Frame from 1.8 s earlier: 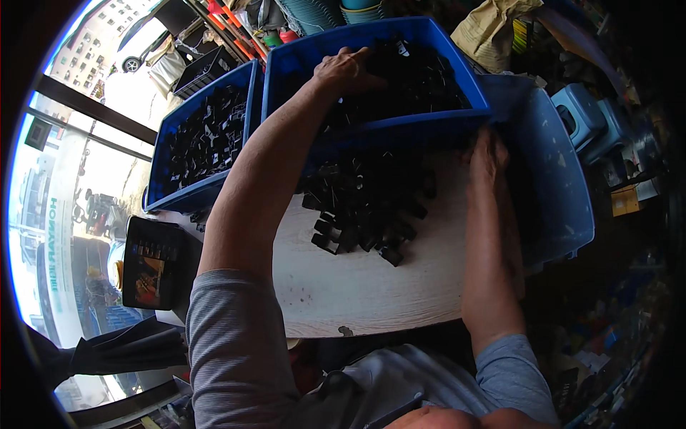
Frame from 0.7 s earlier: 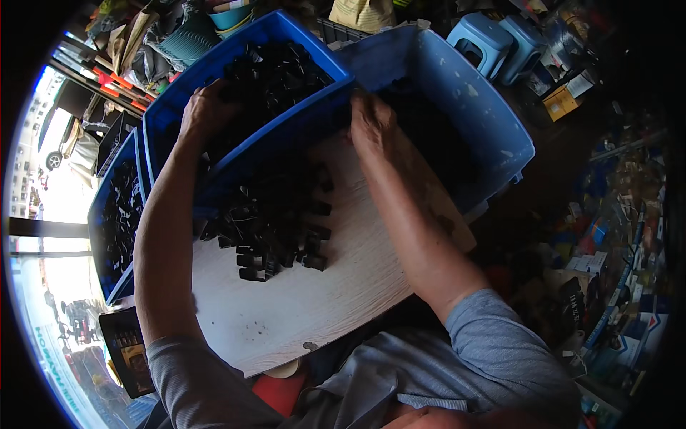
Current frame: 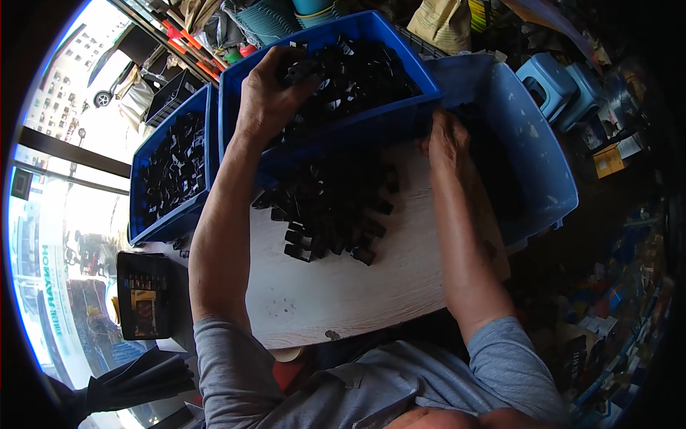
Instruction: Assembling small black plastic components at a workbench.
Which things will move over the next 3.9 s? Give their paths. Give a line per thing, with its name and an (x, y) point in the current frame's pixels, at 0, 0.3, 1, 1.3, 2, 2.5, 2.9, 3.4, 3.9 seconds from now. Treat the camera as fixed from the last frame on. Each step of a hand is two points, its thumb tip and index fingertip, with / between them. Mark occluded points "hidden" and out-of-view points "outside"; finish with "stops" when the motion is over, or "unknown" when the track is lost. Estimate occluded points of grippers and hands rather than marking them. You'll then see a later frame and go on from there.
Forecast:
handful of black plastic parts: (299, 69) (287, 117) (301, 168) (324, 161) (313, 186) stops
black plastic housing: hidden hidden hidden hidden (284, 196) (278, 263) (288, 249) (287, 254) (318, 270)
left hand: (318, 78)/(302, 55) (313, 123)/(288, 86) (337, 204)/(329, 167) (354, 207)/(338, 172) (295, 218)/(288, 208) (281, 279)/(268, 260) (290, 265)/(278, 250) (276, 257)/(275, 251) (300, 269)/(310, 267)
right hand: (438, 105)/(428, 113) (443, 102)/(428, 111) (439, 102)/(429, 110) (445, 102)/(439, 113) (443, 101)/(437, 113) (442, 97)/(437, 108) (443, 97)/(439, 102) (435, 135)/(437, 125) (320, 286)/(322, 260)

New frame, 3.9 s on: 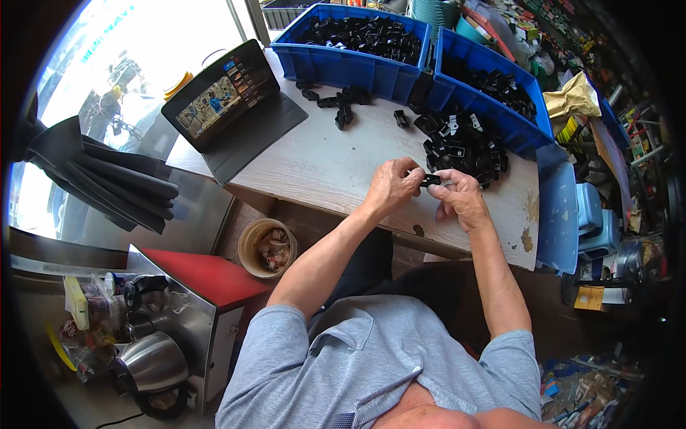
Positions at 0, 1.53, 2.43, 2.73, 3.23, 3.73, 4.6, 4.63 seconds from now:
small black plastic insert: (343, 117) (354, 127) (414, 174) (419, 180) hidden hidden hidden hidden
left hand: (421, 169)/(419, 176) (350, 127)/(350, 119) (405, 177)/(413, 165) (411, 180)/(424, 173) (412, 182)/(431, 179) (407, 182)/(426, 172) (346, 118)/(355, 107) (347, 120)/(355, 109)
right hand: (430, 189)/(432, 177) (425, 182)/(430, 178) (421, 186)/(424, 175) (420, 189)/(423, 177) (423, 194)/(423, 181) (422, 193)/(423, 182) (528, 194)/(528, 193) (517, 189)/(518, 187)

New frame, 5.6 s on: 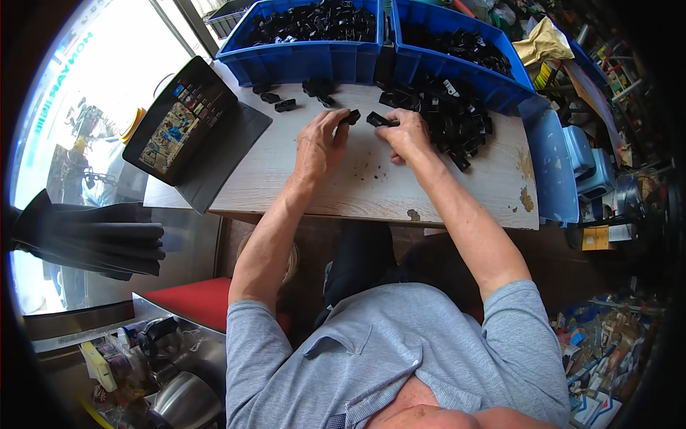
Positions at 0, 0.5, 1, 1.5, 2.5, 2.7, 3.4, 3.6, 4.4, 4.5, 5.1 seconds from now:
black plastic housing: (379, 120) (392, 135) (394, 137) (388, 142) hidden hidden hidden hidden hidden hidden hidden
small black plastic insert: (350, 117) (384, 136) hidden hidden hidden hidden hidden hidden hidden hidden hidden
small black plastic insert: (285, 105) (285, 105) (285, 105) (321, 117) (386, 144) (423, 153) hidden hidden hidden hidden hidden
black plastic housing: hidden hidden hidden hidden (456, 157) (460, 157) (421, 164) (421, 167) hidden hidden hidden
small black plastic insert: (327, 101) (327, 101) (327, 101) (327, 101) (327, 101) (327, 101) (327, 101) (327, 101) (347, 116) (354, 122) (358, 125)
left hand: (343, 126)/(347, 112) (371, 135)/(388, 128) (372, 148)/(391, 130) (314, 112)/(315, 92) (363, 146)/(363, 132) (397, 152)/(397, 140) (399, 176)/(418, 158) (398, 178)/(417, 160) (333, 125)/(346, 109) (338, 135)/(352, 115) (354, 136)/(358, 121)
right hand: (379, 132)/(386, 120) (385, 145)/(383, 135) (387, 148)/(383, 136) (393, 151)/(397, 140) (454, 165)/(463, 159) (457, 162)/(460, 161) (414, 173)/(413, 163) (415, 177)/(413, 165) (502, 157)/(510, 146) (485, 155)/(492, 135) (470, 151)/(473, 145)

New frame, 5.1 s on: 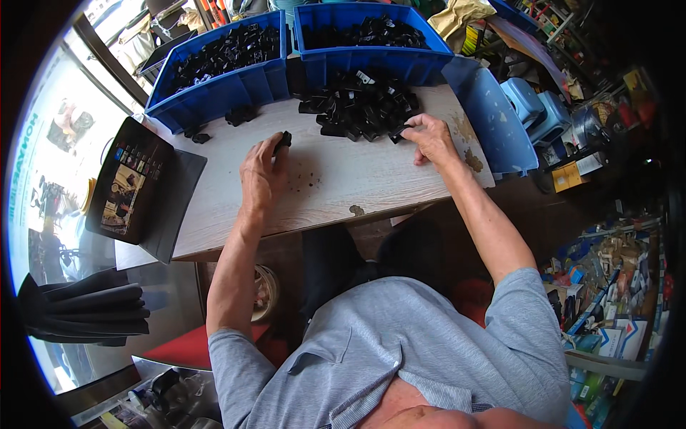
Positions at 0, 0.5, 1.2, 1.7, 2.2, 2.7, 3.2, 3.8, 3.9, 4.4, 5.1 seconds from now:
small black plastic insert: (284, 140) (363, 156) hidden hidden hidden hidden hidden hidden hidden hidden hidden
black plastic housing: (398, 135) (375, 158) (389, 157) (388, 160) (373, 158) (440, 132) hidden hidden hidden hidden hidden
small black plastic insert: (200, 137) (200, 137) (200, 137) (200, 137) (200, 137) (219, 134) (242, 144) (280, 147) (280, 147) (280, 147) (310, 146)
black plastic housing: hidden hidden hidden hidden hidden hidden (397, 130) (398, 132) (402, 135) (392, 161) (369, 154)
left hand: (285, 151)/(284, 136) (357, 167)/(359, 147) (371, 163)/(383, 149) (368, 171)/(384, 153) (320, 149)/(326, 127) (212, 141)/(212, 135) (240, 148)/(234, 149) (298, 162)/(296, 150) (330, 168)/(330, 154) (380, 162)/(383, 154) (305, 158)/(311, 143)
right hand: (402, 132)/(405, 125) (378, 153)/(382, 151) (382, 167)/(380, 155) (384, 172)/(378, 158) (377, 165)/(379, 156) (443, 137)/(443, 135) (420, 135)/(424, 132) (401, 138)/(406, 139) (406, 141)/(410, 146) (394, 150)/(397, 159) (375, 163)/(377, 151)

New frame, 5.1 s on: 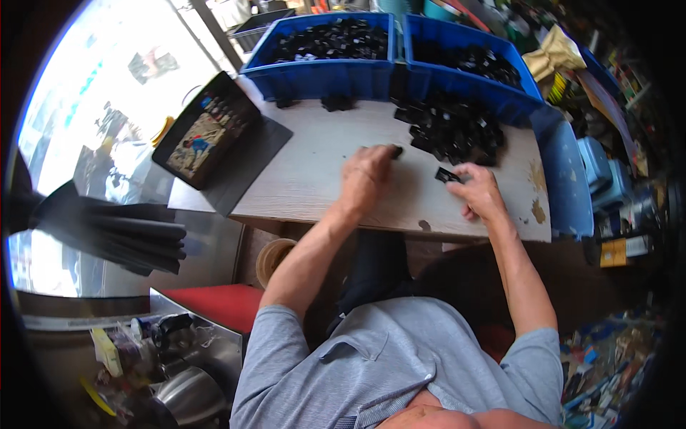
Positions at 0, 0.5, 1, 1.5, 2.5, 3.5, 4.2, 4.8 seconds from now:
black plastic housing: (446, 176) (460, 179) (457, 182) (453, 181) hidden hidden hidden hidden
small black plastic insert: (284, 103) (284, 103) (284, 103) (284, 103) (331, 127) (439, 163) hidden hidden
black plastic housing: hidden hidden hidden hidden (482, 159) (455, 173) (450, 177) (439, 176)
left hand: (386, 162)/(396, 150) (443, 186)/(456, 174) (434, 202)/(454, 176) (335, 113)/(337, 98) (323, 136)/(326, 124) (445, 164)/(445, 151) (429, 192)/(446, 171) (372, 140)/(374, 121)
right hand: (449, 186)/(453, 175) (454, 186)/(451, 177) (453, 190)/(451, 180) (457, 191)/(461, 184) (484, 164)/(490, 152) (453, 174)/(455, 173) (445, 187)/(442, 176) (444, 183)/(447, 176)

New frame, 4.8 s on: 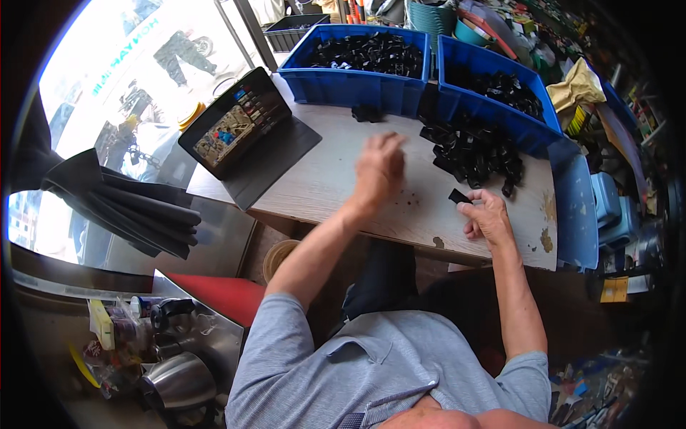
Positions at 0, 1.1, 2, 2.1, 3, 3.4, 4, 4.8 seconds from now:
small black plastic insert: (359, 114) (342, 112) (340, 112) (341, 111) (461, 201) hidden hidden hidden
black plastic housing: hidden (505, 181) (489, 199) (488, 200) (467, 203) (472, 202) (472, 201) (531, 196)
left hand: (400, 155)/(404, 137) (345, 113)/(340, 110) (337, 125)/(339, 114) (337, 125)/(340, 114) (448, 201)/(461, 190) (455, 206)/(469, 198) (449, 214)/(467, 196) (367, 122)/(368, 115)
right hand: (462, 205)/(466, 198) (499, 185)/(507, 191) (496, 208)/(498, 208) (495, 208)/(497, 208) (467, 212)/(469, 204) (468, 215)/(470, 205) (467, 212)/(466, 198) (526, 202)/(528, 204)

